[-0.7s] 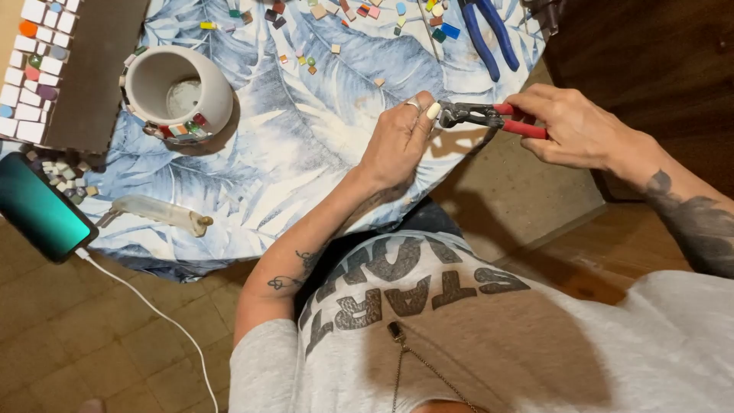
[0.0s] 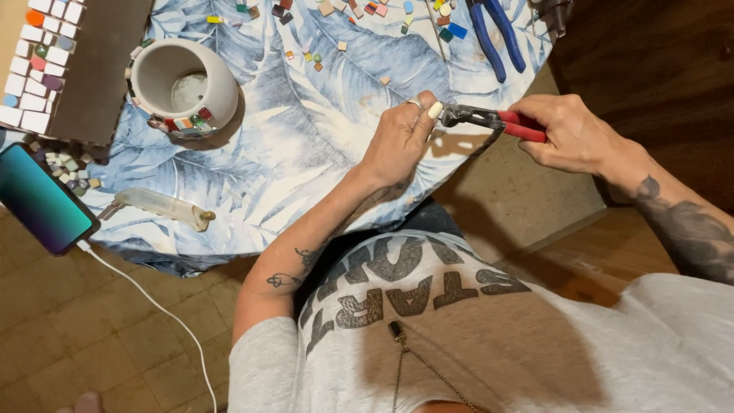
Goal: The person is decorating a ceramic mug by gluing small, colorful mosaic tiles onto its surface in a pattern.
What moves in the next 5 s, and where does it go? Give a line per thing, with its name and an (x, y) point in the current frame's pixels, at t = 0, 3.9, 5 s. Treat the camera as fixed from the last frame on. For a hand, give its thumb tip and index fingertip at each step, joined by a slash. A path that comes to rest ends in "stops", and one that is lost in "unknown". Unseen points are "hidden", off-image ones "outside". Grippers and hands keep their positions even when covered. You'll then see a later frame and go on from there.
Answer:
red-handled tile nippers: (487, 118) (471, 25) (471, 25)
worn sandpaper sheet: hidden (383, 103) (350, 111)
small pinkish mosaic tile: (442, 116) hidden (340, 137)
left hand: (434, 109)/(429, 130) (251, 40)/(274, 60) (335, 164)/(335, 140)
right hand: (530, 135)/(514, 125) (461, 92)/(467, 85) (344, 142)/(364, 113)

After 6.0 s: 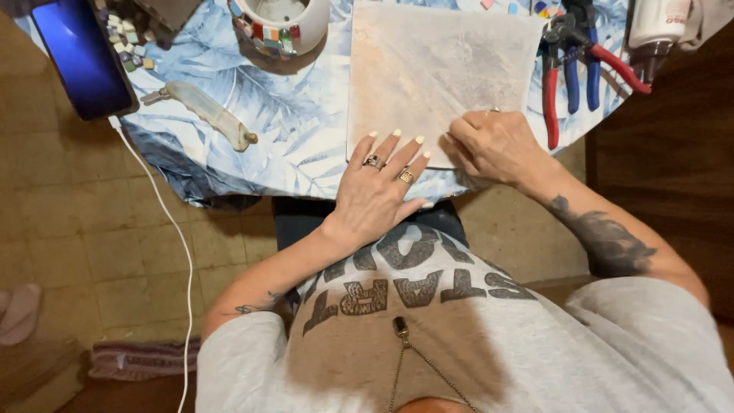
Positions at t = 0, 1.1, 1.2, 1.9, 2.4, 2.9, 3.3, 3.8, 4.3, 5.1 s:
left hand: (426, 198)/(427, 158) (415, 211)/(422, 160) (414, 213)/(422, 160) (416, 214)/(422, 157) (417, 213)/(421, 157) (412, 213)/(424, 156) (418, 214)/(426, 156) (428, 148)/(437, 116) (430, 140)/(440, 117) (428, 196)/(428, 155)
right hand: (450, 138)/(462, 140) (366, 76)/(372, 74) (390, 95)/(395, 92) (429, 114)/(451, 130) (370, 72)/(384, 78) (396, 93)/(398, 89) (509, 168)/(514, 168) (448, 124)/(436, 140) (434, 128)/(433, 149) (480, 159)/(488, 162)

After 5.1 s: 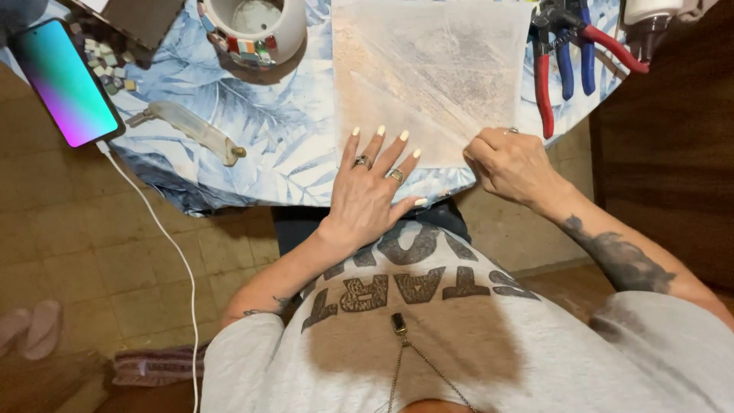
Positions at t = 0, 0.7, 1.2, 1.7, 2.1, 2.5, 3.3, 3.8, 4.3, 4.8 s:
small pinkish mosaic tile: hidden hidden hidden hidden hidden (424, 150) (422, 157) (418, 151) (415, 146) (411, 140)
left hand: (419, 198)/(417, 156) (414, 207)/(415, 151) (413, 207)/(416, 154) (411, 206)/(417, 153) (424, 189)/(420, 145) (412, 164)/(422, 136) (414, 169)/(421, 143) (413, 191)/(413, 152) (416, 195)/(411, 154) (399, 161)/(405, 134)
right hand: (472, 154)/(480, 157) (478, 148)/(480, 152) (459, 141)/(463, 138) (367, 79)/(366, 74) (482, 162)/(485, 167) (430, 147)/(420, 159) (430, 155)/(418, 163) (413, 109)/(425, 123) (497, 164)/(501, 169) (422, 140)/(404, 153)

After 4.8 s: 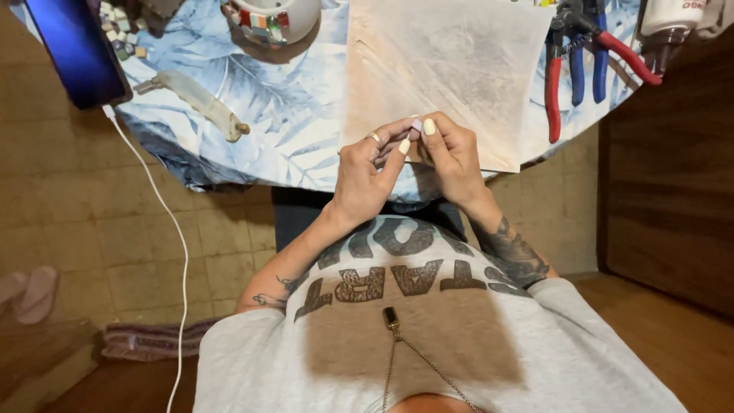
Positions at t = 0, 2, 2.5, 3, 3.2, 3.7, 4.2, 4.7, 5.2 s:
small pinkish mosaic tile: (417, 125) (530, 132) (535, 138) (529, 141) stops
white glue bottle with brown nozzle: (672, 16) outside outside outside outside outside outside outside outside
left hand: (403, 144)/(412, 118) (532, 143)/(537, 124) (534, 143)/(532, 126) (532, 145)/(512, 142) (528, 146)/(502, 148) (529, 149)/(524, 134) (528, 148)/(506, 147) (525, 148)/(522, 130) (524, 148)/(520, 132)
right hand: (428, 126)/(409, 138) outside (675, 139)/outside (649, 141)/outside (657, 141)/outside (650, 140)/outside (678, 141)/outside (660, 148)/outside (654, 145)/outside

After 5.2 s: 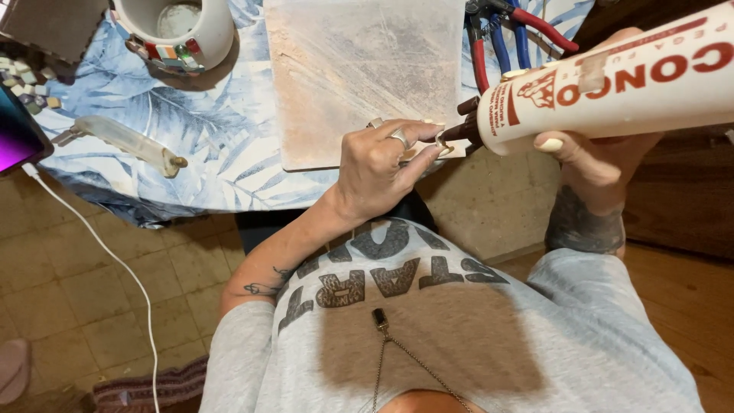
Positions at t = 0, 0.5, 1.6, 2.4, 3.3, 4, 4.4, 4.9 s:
small pinkish mosaic tile: (440, 138) (439, 139) (375, 105) (303, 115) hidden (209, 74) (164, 88) (164, 92)
white glue bottle with brown nozzle: (611, 83) (612, 85) outside outside stops
left hand: (441, 144)/(433, 129) (443, 144)/(434, 130) (370, 105)/(379, 105) (306, 118)/(317, 120) (274, 144)/(304, 145) (165, 179)/(153, 152) (158, 169)/(145, 145) (160, 148)/(142, 130)
right hand: (548, 125)/(635, 52) (546, 121)/(614, 80) outside (268, 130)/(283, 128) (318, 105)/(327, 91) (208, 76)/(209, 65) (168, 93)/(173, 82) (168, 91)/(177, 86)

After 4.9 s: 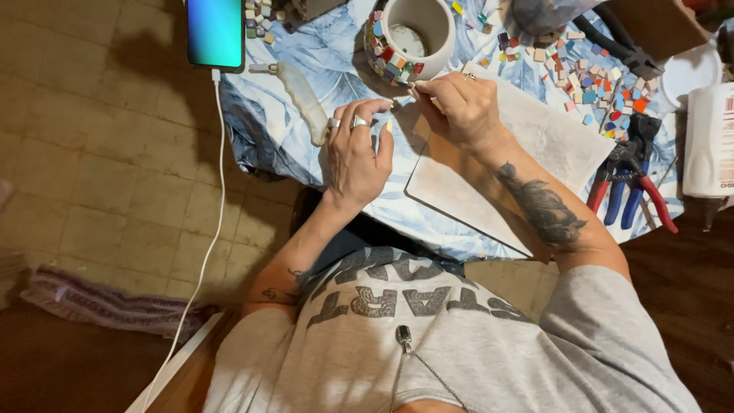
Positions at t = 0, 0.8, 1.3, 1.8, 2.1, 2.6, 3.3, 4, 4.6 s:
small pinkish mosaic tile: (413, 87) (413, 84) (414, 83) (416, 83) (415, 81) hidden hidden hidden (518, 170)
ceramic mug with mosaic tiles: (411, 40) (411, 40) (411, 40) (411, 40) (411, 40) (411, 40) (422, 35) (483, 120) (458, 138)
left hand: (384, 126)/(387, 106) (386, 117)/(383, 99) (385, 115)/(381, 94) (385, 119)/(382, 97) (386, 120)/(383, 97) (389, 156)/(386, 135) (387, 166)/(379, 130) (462, 174)/(476, 121) (483, 191)/(483, 137)
right hand: (417, 88)/(425, 89) (417, 82)/(425, 88) (413, 78)/(432, 91) (414, 77)/(437, 87) (414, 76)/(439, 86) (471, 71)/(481, 90) (438, 94)/(476, 57) (532, 181)/(601, 145) (505, 170)/(528, 163)

